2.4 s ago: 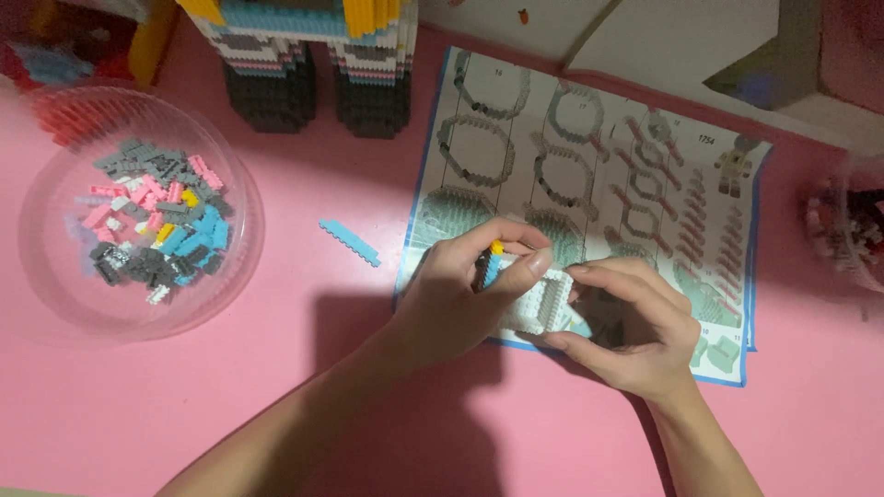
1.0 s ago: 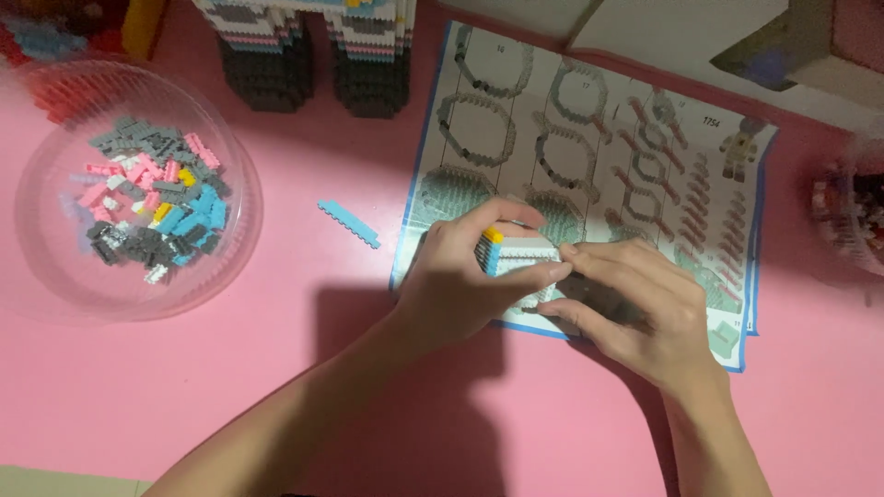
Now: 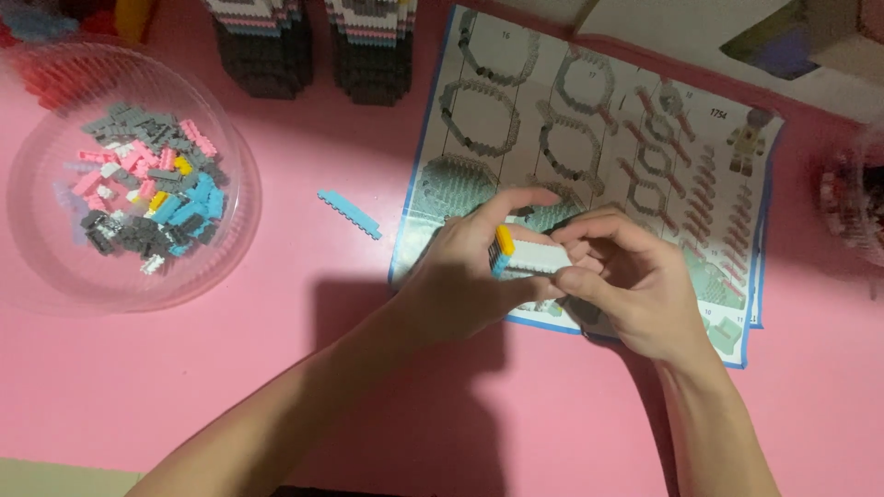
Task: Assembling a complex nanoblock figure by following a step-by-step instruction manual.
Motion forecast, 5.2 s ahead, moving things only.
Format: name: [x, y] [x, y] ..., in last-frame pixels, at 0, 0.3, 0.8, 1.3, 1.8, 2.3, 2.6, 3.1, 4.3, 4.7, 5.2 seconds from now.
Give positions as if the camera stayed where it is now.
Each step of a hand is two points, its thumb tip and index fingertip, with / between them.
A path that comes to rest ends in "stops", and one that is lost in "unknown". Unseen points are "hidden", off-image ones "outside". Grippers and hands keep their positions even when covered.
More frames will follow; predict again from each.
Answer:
white block drawer with blue and yellow front: [530, 260] [532, 265] [544, 257] [540, 259] [530, 243] [525, 243] [526, 241] [573, 338] [465, 329] [471, 329] [482, 331]
thin white brick: hidden hidden hidden hidden hidden hidden hidden hidden hidden [548, 290] [562, 229]
left hand: [556, 288]/[555, 201] [565, 273]/[557, 187] [557, 222]/[566, 198] [546, 214]/[555, 216] [533, 196]/[542, 193] [525, 200]/[543, 214] [530, 197]/[540, 214] [550, 342]/[572, 276] [492, 344]/[443, 302] [483, 299]/[469, 281] [519, 206]/[506, 208]
right hand: [559, 273]/[559, 239] [572, 253]/[568, 232] [582, 254]/[558, 301] [579, 251]/[546, 297] [571, 273]/[538, 294] [586, 283]/[527, 285] [584, 286]/[527, 295] [588, 335]/[581, 356] [553, 275]/[550, 273] [549, 305]/[557, 292] [568, 229]/[567, 219]

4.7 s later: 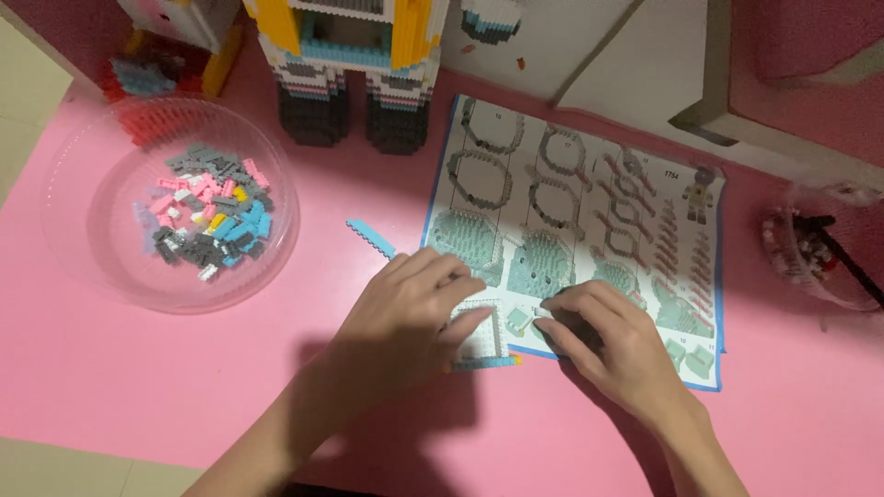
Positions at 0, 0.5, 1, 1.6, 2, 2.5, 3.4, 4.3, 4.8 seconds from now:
thin white brick: [541, 312] [551, 261] [546, 259] [537, 267] [536, 268] [535, 267] [529, 271] [539, 276] [535, 276]
left hand: [487, 311]/[476, 296] [515, 242]/[504, 245] [519, 246]/[517, 239] [512, 248]/[499, 280] [509, 248]/[496, 273] [506, 250]/[501, 273] [425, 241]/[431, 226] [187, 190]/[190, 186] [179, 204]/[167, 182]
right hand: [543, 324]/[549, 315] [556, 261]/[555, 253] [552, 270]/[548, 255] [547, 270]/[545, 261] [546, 273]/[542, 265] [547, 268]/[543, 262] [533, 284]/[537, 266] [541, 284]/[543, 269] [542, 284]/[543, 270]

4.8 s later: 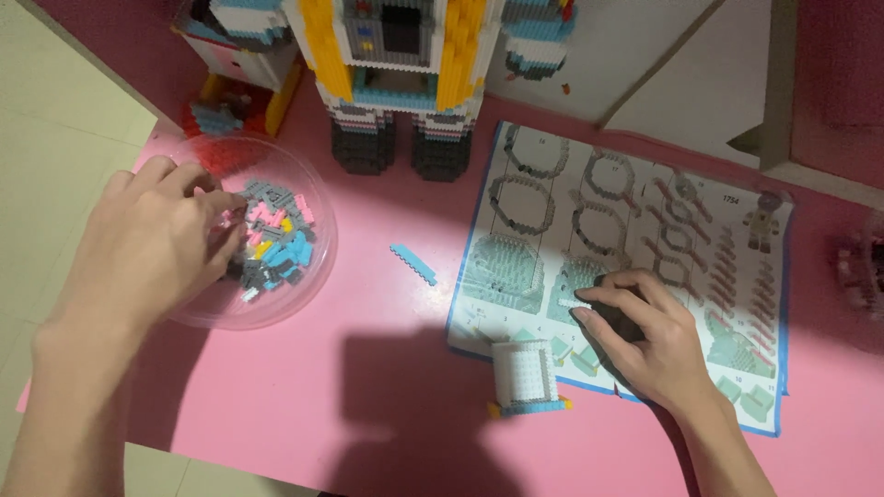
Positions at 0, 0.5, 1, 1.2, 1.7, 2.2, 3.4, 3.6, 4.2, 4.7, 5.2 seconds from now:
thin white brick: [573, 302] [573, 303] [575, 302] [574, 302] [570, 303] [572, 305] [552, 298] [550, 297] [565, 301] [557, 309] [594, 364]
small white brick: hidden hidden [223, 214] [228, 215] [420, 269] [531, 299] [539, 299] [539, 300] [542, 298] [543, 306] hidden
left hand: [239, 228]/[229, 207] [239, 221]/[227, 212] [226, 230]/[208, 209] [235, 231]/[213, 215] [431, 275]/[423, 267] [538, 311]/[537, 292] [530, 305]/[528, 307] [519, 311]/[521, 308] [520, 303]/[515, 308] [546, 313]/[537, 306] [514, 422]/[532, 342]
right hand: [580, 312]/[582, 297] [579, 313]/[582, 296] [581, 313]/[582, 296] [581, 313]/[583, 296] [581, 313]/[576, 299] [569, 320]/[573, 301] [559, 299]/[555, 290] [558, 298]/[554, 296] [587, 320]/[566, 298] [556, 316]/[561, 306] [608, 406]/[607, 344]

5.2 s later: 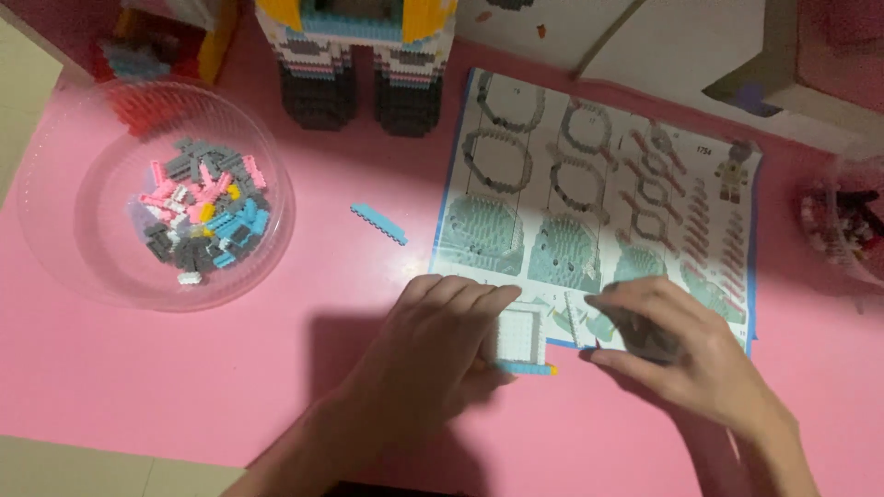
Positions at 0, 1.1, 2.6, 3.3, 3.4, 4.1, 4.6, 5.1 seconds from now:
white block drawer with blue and yellow front: [519, 340] [549, 296] [557, 298] [556, 295] [556, 296] [555, 299] [548, 335] [559, 353]
thin white brick: [579, 323] [572, 342] hidden hidden hidden hidden hidden hidden
left hand: [501, 387]/[517, 303] [487, 323]/[569, 223] [536, 358]/[537, 229] [544, 293]/[532, 229] [541, 302]/[533, 230] [530, 278]/[542, 234] [557, 343]/[522, 281] [547, 330]/[533, 315]
right hand: [594, 363]/[591, 302] [571, 353]/[570, 332] [543, 331]/[546, 317] [547, 329]/[547, 316] [547, 330]/[547, 317] [544, 338]/[546, 309] [548, 340]/[584, 328] [575, 329]/[580, 295]

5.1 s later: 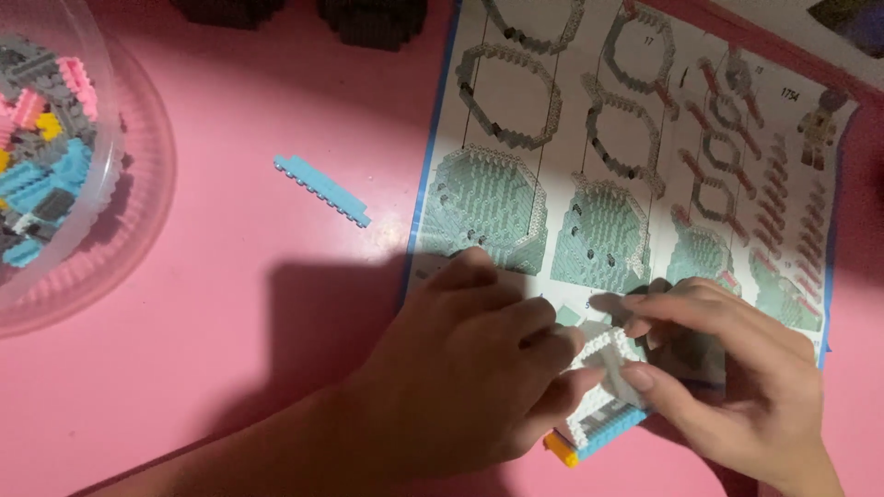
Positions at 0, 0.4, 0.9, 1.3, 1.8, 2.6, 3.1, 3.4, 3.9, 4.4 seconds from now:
white block drawer with blue and yellow front: [597, 393] [596, 393] [596, 393] [599, 391] [601, 398] [596, 399] [591, 403] [594, 397] [594, 405] [695, 416]
left hand: [590, 372]/[566, 347] [585, 348]/[539, 376] [586, 354]/[550, 374] [587, 356]/[557, 368] [586, 367]/[554, 374] [586, 365]/[554, 379] [584, 362]/[553, 384] [578, 349]/[521, 399] [585, 356]/[560, 369] [654, 416]/[680, 380]
right hand: [625, 364]/[630, 311] [613, 341]/[617, 334] [609, 349]/[619, 334] [622, 347]/[621, 331] [618, 348]/[635, 365] [624, 398]/[663, 384] [629, 453]/[659, 403] [621, 441]/[678, 376] outside/[595, 320] [750, 495]/[664, 348]

